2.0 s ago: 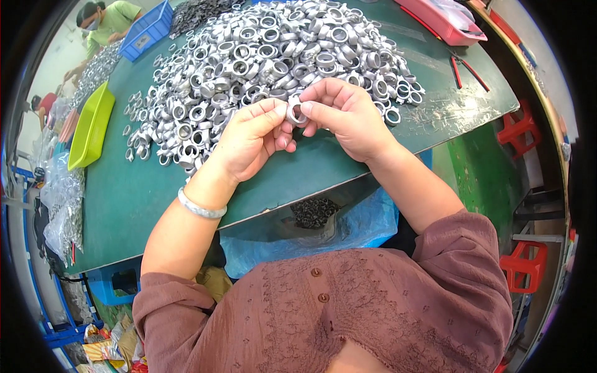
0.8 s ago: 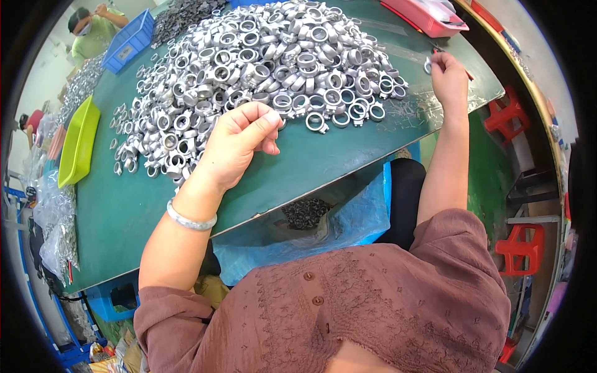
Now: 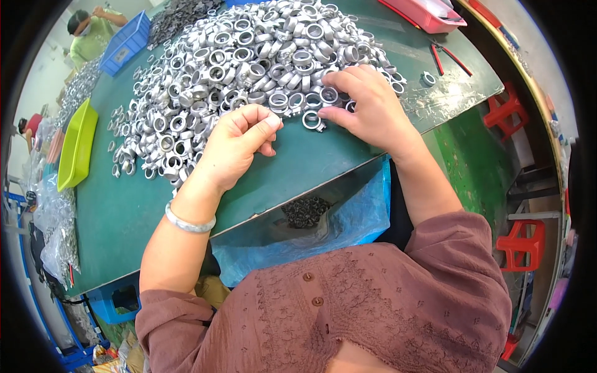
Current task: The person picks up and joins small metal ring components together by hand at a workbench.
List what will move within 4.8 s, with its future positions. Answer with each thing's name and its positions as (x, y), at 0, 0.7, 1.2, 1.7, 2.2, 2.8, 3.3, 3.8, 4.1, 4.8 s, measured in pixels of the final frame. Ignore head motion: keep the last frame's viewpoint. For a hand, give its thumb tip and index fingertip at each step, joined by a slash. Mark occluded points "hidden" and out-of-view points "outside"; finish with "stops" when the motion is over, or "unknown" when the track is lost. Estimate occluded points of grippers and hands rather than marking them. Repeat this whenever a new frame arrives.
silver metal ring clamp: (329, 95) (289, 122) (285, 118) (285, 117) (279, 117) (282, 119) (285, 119) (288, 124) stops
left hand: (277, 118)/(281, 125) (277, 120)/(291, 115) (271, 116)/(289, 116) (269, 117)/(287, 114) (267, 112)/(284, 111) (269, 112)/(286, 113) (286, 134)/(291, 109) (288, 138)/(293, 111) (286, 140)/(292, 109) (291, 133)/(287, 114)
right hand: (328, 110)/(331, 82) (293, 138)/(288, 92) (297, 137)/(292, 105) (294, 136)/(293, 106) (294, 133)/(291, 107) (295, 130)/(294, 107) (297, 130)/(296, 106) (298, 134)/(295, 111) (296, 134)/(293, 109) (299, 133)/(288, 108)

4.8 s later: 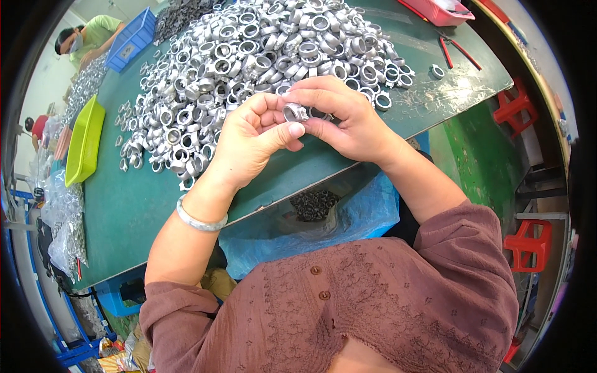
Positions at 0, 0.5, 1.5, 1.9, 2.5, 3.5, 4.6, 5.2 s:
silver metal ring clamp: (296, 113) (299, 112) (438, 71) stops
silver metal ring clamp: hidden hidden (358, 102) (362, 103) (301, 116) (304, 112) (302, 116) (300, 117)
left hand: (297, 125)/(294, 106) (296, 119)/(293, 112) (292, 123)/(293, 118) (294, 123)/(297, 118) (299, 129)/(302, 123) (283, 115)/(299, 104) (282, 112)/(296, 104) (282, 110)/(296, 108)
right hand: (306, 125)/(294, 99) (311, 123)/(293, 99) (383, 94)/(381, 75) (369, 111)/(363, 90) (310, 121)/(302, 117) (316, 116)/(304, 104) (316, 120)/(308, 109) (314, 119)/(311, 113)

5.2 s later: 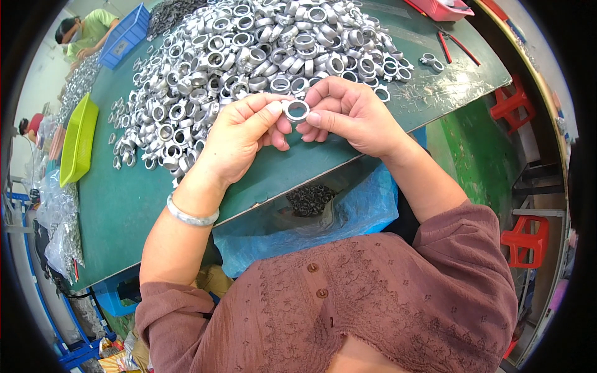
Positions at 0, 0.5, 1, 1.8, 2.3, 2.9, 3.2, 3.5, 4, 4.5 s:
left hand: (277, 104)/(292, 102) (276, 102)/(293, 100) (276, 105)/(297, 96) (298, 130)/(297, 82) (292, 128)/(290, 73) (291, 126)/(287, 69) (292, 130)/(287, 68) (298, 129)/(291, 78) (297, 126)/(301, 97) (295, 123)/(299, 100)
right hand: (311, 113)/(308, 107) (309, 116)/(307, 108) (308, 123)/(306, 111) (309, 120)/(306, 114) (309, 123)/(305, 113) (310, 127)/(308, 117) (310, 127)/(308, 117) (311, 124)/(309, 113) (313, 121)/(307, 90) (315, 117)/(309, 87)

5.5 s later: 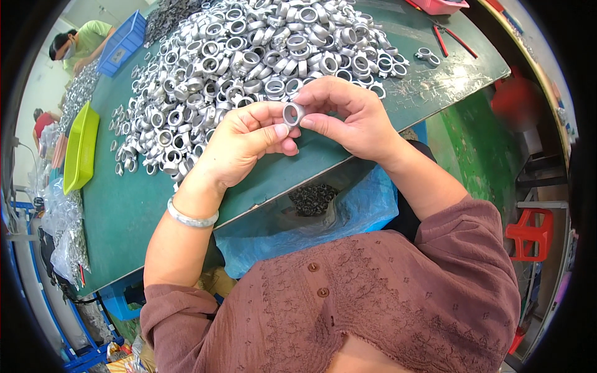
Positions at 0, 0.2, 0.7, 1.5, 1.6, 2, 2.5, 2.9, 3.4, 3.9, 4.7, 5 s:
silver metal ring clamp: (292, 115) (295, 111) (298, 116) (317, 188) (319, 200) hidden hidden hidden hidden hidden hidden hidden
silver metal ring clamp: hidden hidden hidden (310, 106) (310, 106) (310, 106) (296, 130) (290, 111) (292, 111) (292, 113) (292, 109) (291, 107)
left hand: (286, 126)/(297, 112) (284, 125)/(292, 108) (289, 132)/(293, 116) (299, 195)/(306, 190) (302, 205)/(309, 199) (300, 153)/(302, 142) (288, 138)/(289, 133) (284, 116)/(289, 117) (284, 118)/(292, 113) (294, 130)/(295, 116) (292, 129)/(296, 117) (287, 119)/(296, 117)
right hand: (307, 119)/(301, 101) (308, 117)/(302, 100) (311, 115)/(301, 88) (319, 101)/(314, 89) (325, 94)/(321, 83) (328, 115)/(316, 94) (317, 134)/(308, 115) (302, 124)/(297, 100) (302, 121)/(293, 98) (305, 121)/(295, 100) (303, 119)/(293, 91) (303, 120)/(295, 95)

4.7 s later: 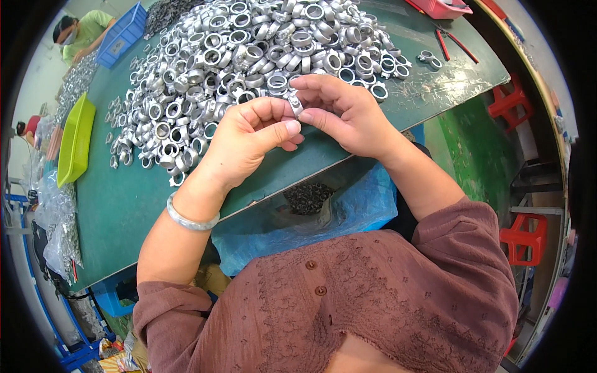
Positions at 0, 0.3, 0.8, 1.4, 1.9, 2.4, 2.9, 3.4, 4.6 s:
left hand: (294, 125)/(298, 113) (289, 115)/(298, 114) (281, 108)/(297, 111) (273, 103)/(294, 108) (271, 102)/(292, 109) (269, 101)/(291, 108) (285, 113)/(296, 108) (294, 122)/(289, 106) (293, 131)/(289, 106)
right hand: (305, 116)/(296, 87) (305, 116)/(298, 91) (306, 121)/(299, 92) (311, 116)/(301, 85) (310, 115)/(298, 92) (308, 114)/(299, 96) (313, 110)/(299, 92) (314, 118)/(298, 89) (311, 117)/(305, 104)

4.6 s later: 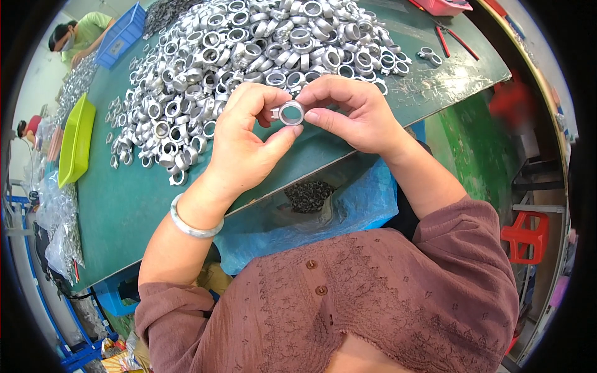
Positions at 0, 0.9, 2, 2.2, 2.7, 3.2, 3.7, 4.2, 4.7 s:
silver metal ring clamp: (290, 113) (289, 106) (290, 108) (291, 108) (280, 119) (296, 191) hidden hidden hidden
silver metal ring clamp: hidden hidden hidden hidden hidden (312, 92) (310, 93) (288, 100) (291, 103)
left hand: (292, 129)/(288, 103) (292, 126)/(292, 85) (290, 125)/(294, 80) (288, 117)/(294, 82) (289, 117)/(295, 83) (274, 171)/(318, 177) (293, 141)/(305, 139) (290, 114)/(283, 90) (290, 114)/(289, 93)

